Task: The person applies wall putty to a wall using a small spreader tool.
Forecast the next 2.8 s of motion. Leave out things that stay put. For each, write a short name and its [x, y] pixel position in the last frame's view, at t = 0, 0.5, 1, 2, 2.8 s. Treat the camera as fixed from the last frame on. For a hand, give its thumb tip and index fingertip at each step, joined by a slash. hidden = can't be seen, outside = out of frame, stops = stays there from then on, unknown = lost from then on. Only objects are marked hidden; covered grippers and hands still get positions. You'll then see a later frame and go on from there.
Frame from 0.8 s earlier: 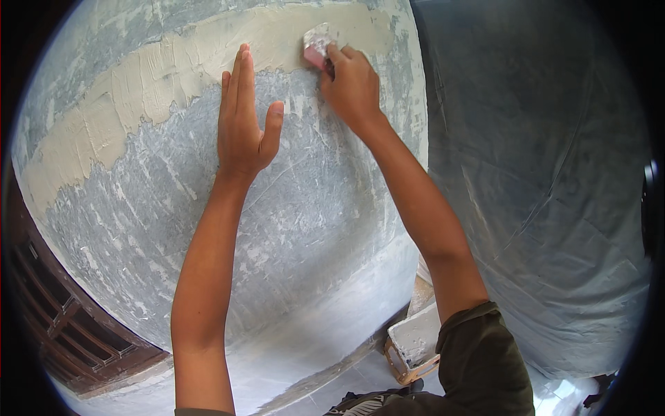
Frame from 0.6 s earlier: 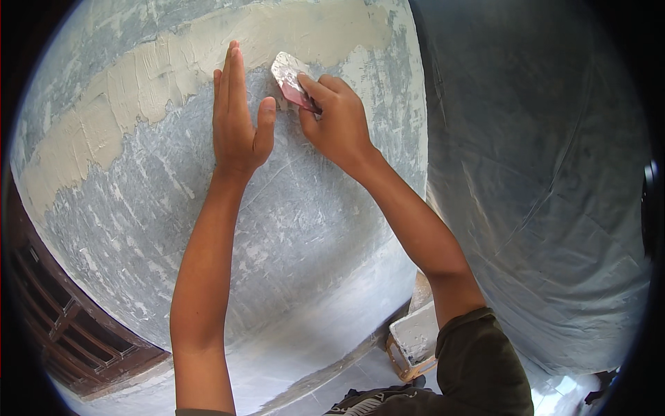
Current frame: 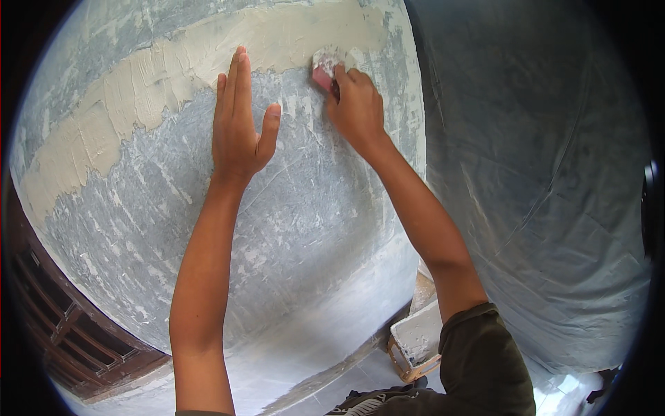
small putty spreader with pink handle: [326, 71] [347, 37] [339, 42] [295, 73] [264, 45]
right hand: [334, 92]/[337, 70] [351, 56]/[354, 40] [340, 69]/[341, 50] [303, 99]/[302, 87] [262, 62]/[261, 49]

